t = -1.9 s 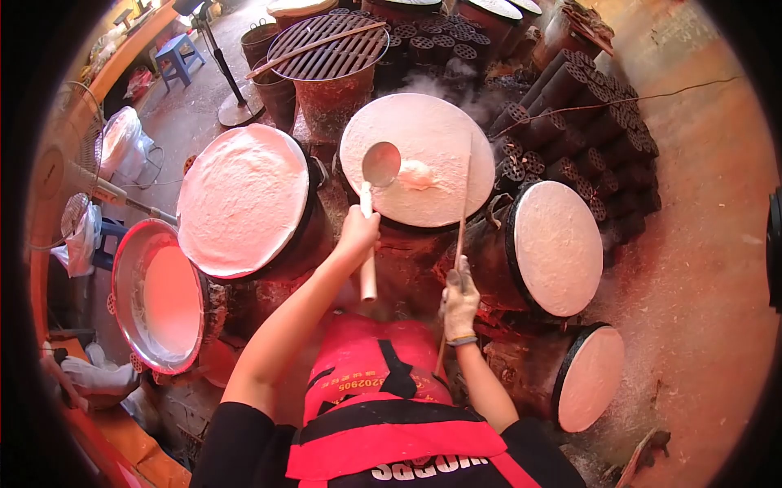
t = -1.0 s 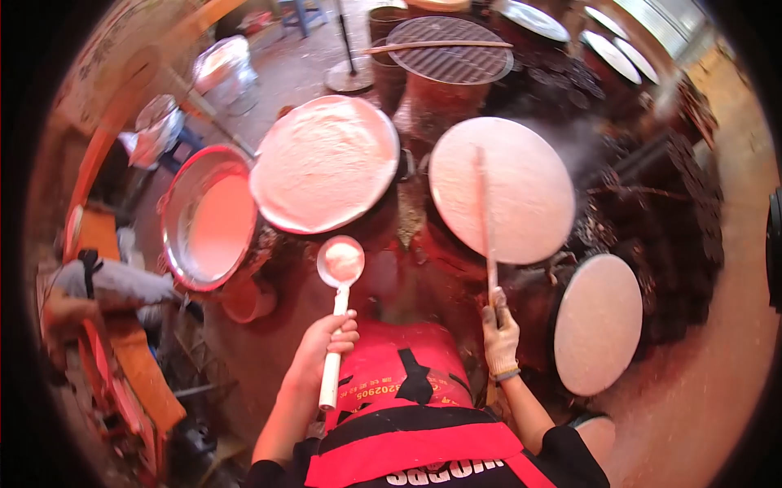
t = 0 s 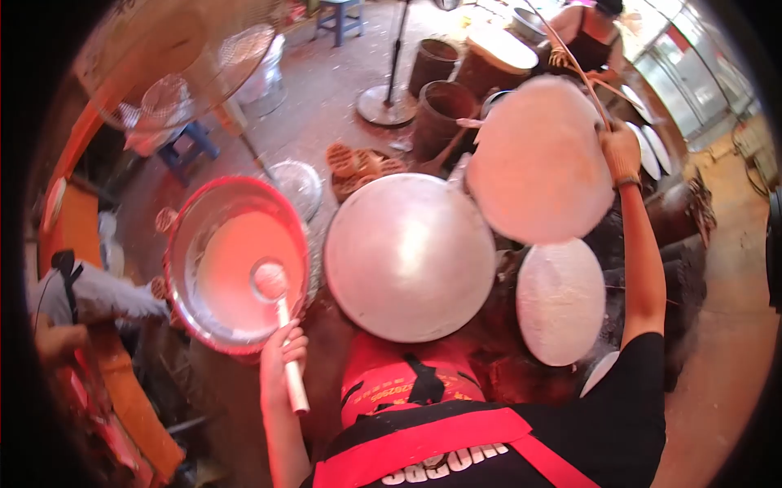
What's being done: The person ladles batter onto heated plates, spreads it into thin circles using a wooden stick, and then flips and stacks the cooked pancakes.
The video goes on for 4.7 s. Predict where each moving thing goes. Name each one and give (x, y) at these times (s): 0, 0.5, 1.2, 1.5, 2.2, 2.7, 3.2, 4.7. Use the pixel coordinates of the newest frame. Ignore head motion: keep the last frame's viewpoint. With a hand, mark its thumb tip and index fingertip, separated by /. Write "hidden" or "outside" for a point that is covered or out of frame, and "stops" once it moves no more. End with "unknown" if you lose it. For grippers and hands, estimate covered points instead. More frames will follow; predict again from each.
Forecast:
metal ladle with pale handle: (283, 317) (323, 329) (224, 313) (219, 313) (237, 287) (228, 249) (234, 236) (135, 294)
long flat wooden stick: (590, 88) (503, 158) (314, 237) (232, 234) (280, 292) (269, 261) (296, 289) (230, 315)
thin round pancake: (541, 162) (537, 139) stops
left hand: (289, 323)/(292, 324) (316, 339)/(331, 330) (227, 314)/(230, 316) (222, 307)/(222, 310) (237, 294)/(234, 290) (228, 246)/(227, 247) (236, 241)/(232, 240) (134, 286)/(136, 285)
right hand: (597, 127)/(597, 128) (535, 164)/(535, 164) (322, 238)/(320, 228) (242, 232)/(242, 227) (325, 352)/(318, 325) (275, 276)/(279, 267) (299, 308)/(306, 296) (275, 349)/(247, 328)

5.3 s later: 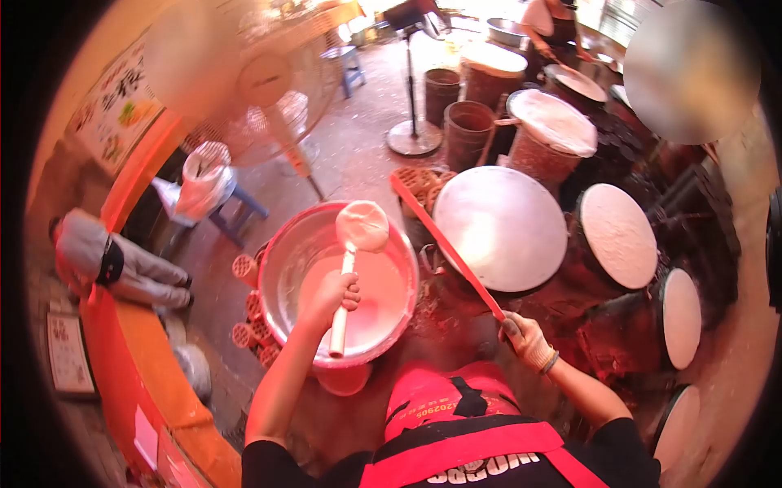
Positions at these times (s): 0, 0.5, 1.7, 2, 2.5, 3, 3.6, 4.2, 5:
metal ladle with pale handle: (348, 265) (538, 225) (421, 303) (408, 315) (407, 318) (432, 327) (454, 344) (464, 364) (412, 345)
long flat wooden stick: (463, 266) (579, 241) (518, 252) (532, 273) (511, 252) (524, 252) (536, 243) (541, 218) (561, 295)
left hand: (359, 276)/(353, 279) (535, 239)/(529, 227) (435, 313)/(430, 317) (421, 320)/(421, 325) (423, 322)/(423, 325) (449, 330)/(449, 331) (470, 341)/(466, 341) (481, 362)/(475, 363) (426, 354)/(424, 351)
right hand: (507, 321)/(499, 315) (585, 262)/(581, 247) (510, 256)/(521, 248) (530, 276)/(534, 268) (516, 259)/(515, 248) (534, 263)/(526, 254) (564, 257)/(552, 251) (555, 229)/(544, 226) (564, 327)/(544, 322)

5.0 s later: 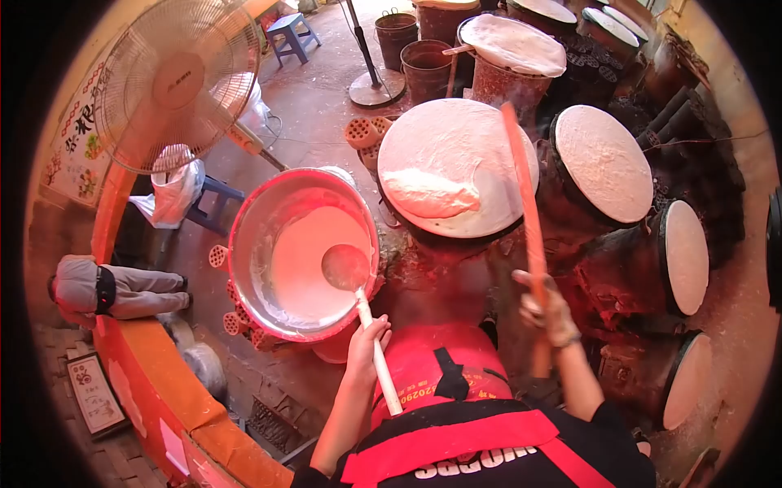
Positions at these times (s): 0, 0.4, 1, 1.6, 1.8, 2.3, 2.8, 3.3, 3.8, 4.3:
metal ladle with pale handle: (365, 312) (318, 373) (346, 357) (405, 329) (436, 319) (459, 294) (451, 287) (465, 242) (402, 278) (550, 329)
long flat wooden stick: (533, 238) (387, 190) (439, 253) (484, 249) (521, 207) (509, 222) (531, 218) (501, 248) (467, 290) (640, 338)
left hand: (381, 321)/(381, 317) (336, 379)/(336, 376) (360, 363)/(364, 352) (423, 334)/(425, 334) (456, 323)/(458, 326) (469, 298)/(467, 303) (462, 293)/(460, 298) (477, 242)/(472, 244) (413, 281)/(409, 285) (546, 333)/(549, 338)
right hand: (539, 279)/(516, 272) (380, 210)/(373, 215) (442, 239)/(434, 243) (502, 261)/(493, 251) (524, 223)/(518, 218) (516, 241)/(514, 229) (528, 231)/(527, 219) (509, 268)/(507, 254) (487, 319)/(490, 299) (621, 382)/(616, 384)

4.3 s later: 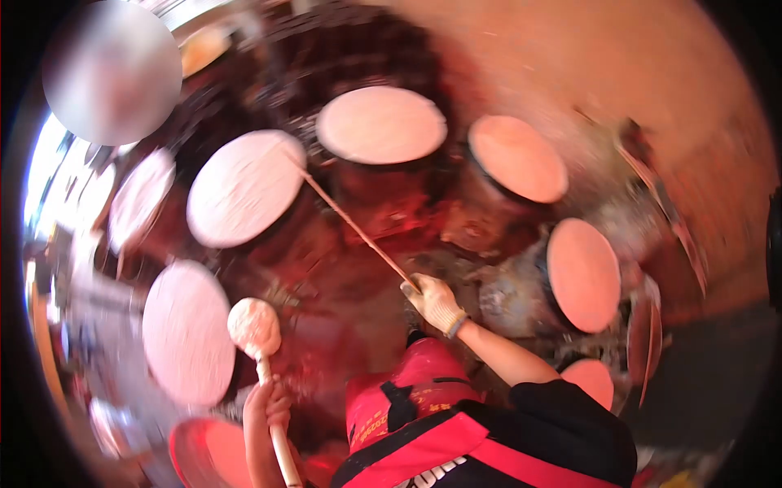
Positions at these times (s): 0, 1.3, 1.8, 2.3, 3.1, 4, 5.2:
metal ladle with pale handle: (265, 376) (525, 127) (568, 144) (585, 148) (534, 127) (452, 127) (456, 167)
long flat wooden stick: (373, 246) (715, 283) (626, 389) (645, 333) (539, 186) (515, 156) (535, 171)
thin round pancake with browned spots: (518, 159) (681, 236) (639, 345) stops
left hand: (268, 380)/(274, 378) (518, 122)/(529, 127) (565, 128)/(574, 139) (580, 142)/(587, 148) (525, 122)/(526, 123) (458, 134)/(457, 135) (468, 173)/(465, 173)
right hand: (408, 286)/(414, 286) (713, 274)/(709, 275) (630, 372)/(628, 374) (645, 331)/(637, 328) (529, 189)/(541, 189) (514, 149)/(514, 150) (546, 182)/(540, 179)

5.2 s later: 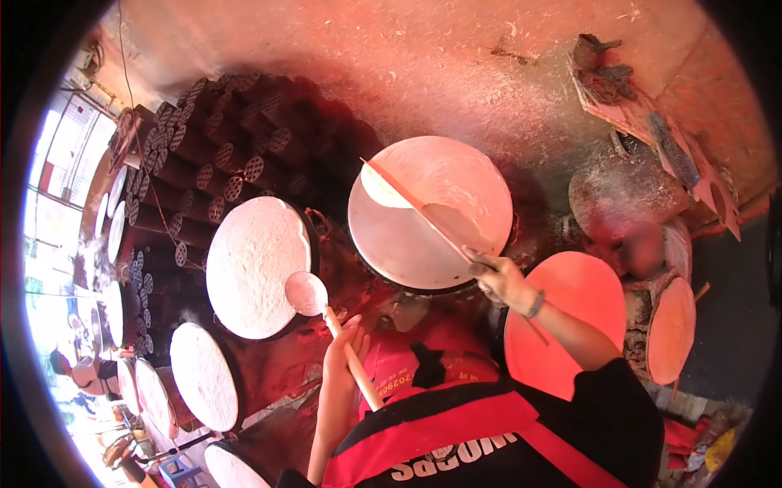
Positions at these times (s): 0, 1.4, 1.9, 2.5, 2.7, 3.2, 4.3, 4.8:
metal ladle with pale handle: (335, 327) (305, 351) (250, 382) (279, 380) (296, 377) (347, 369) (354, 350) (380, 271)
long flat wooden stick: (455, 246) (450, 324) (348, 259) (352, 299) (427, 308) (478, 285) (464, 293) (465, 311)
left hand: (351, 329)/(353, 318) (320, 364)/(324, 351) (267, 399)/(269, 385) (297, 401)/(299, 386) (313, 396)/(314, 383) (365, 384)/(368, 372) (359, 366)/(363, 362) (389, 277)/(386, 277)
right hand: (475, 264)/(468, 249) (452, 372)/(450, 354) (342, 264)/(347, 253) (350, 303)/(347, 293) (430, 322)/(427, 315) (484, 299)/(482, 286) (458, 283)/(466, 270) (451, 340)/(463, 325)

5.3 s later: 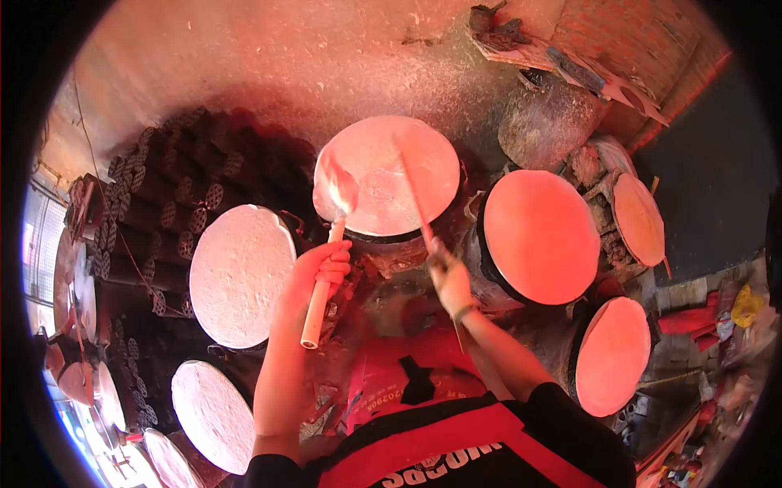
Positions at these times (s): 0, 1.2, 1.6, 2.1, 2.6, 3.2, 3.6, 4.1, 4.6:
metal ladle with pale handle: (334, 242) (561, 354) (613, 347) (608, 271) (589, 218) (646, 339) (658, 390) (657, 362) (607, 388)
long flat wooden stick: (430, 244) (659, 318) (689, 314) (721, 220) (606, 211) (673, 324) (645, 414) (628, 408) (617, 408)
thin round pancake: (613, 356) (600, 355) (618, 357) (704, 251) (642, 217) (644, 227) stops
left hand: (340, 241)/(341, 245) (555, 365)/(560, 360) (613, 353)/(611, 353) (611, 277)/(606, 279) (594, 227)/(589, 230) (645, 350)/(642, 345) (652, 398)/(655, 391) (651, 367)/(655, 361) (608, 390)/(603, 394)
right hand: (430, 261)/(432, 247) (658, 346)/(660, 340) (677, 343)/(676, 336) (719, 226)/(719, 219) (626, 229)/(627, 222) (666, 375)/(672, 359) (638, 438)/(642, 425) (615, 423)/(624, 414) (613, 417)/(612, 409)

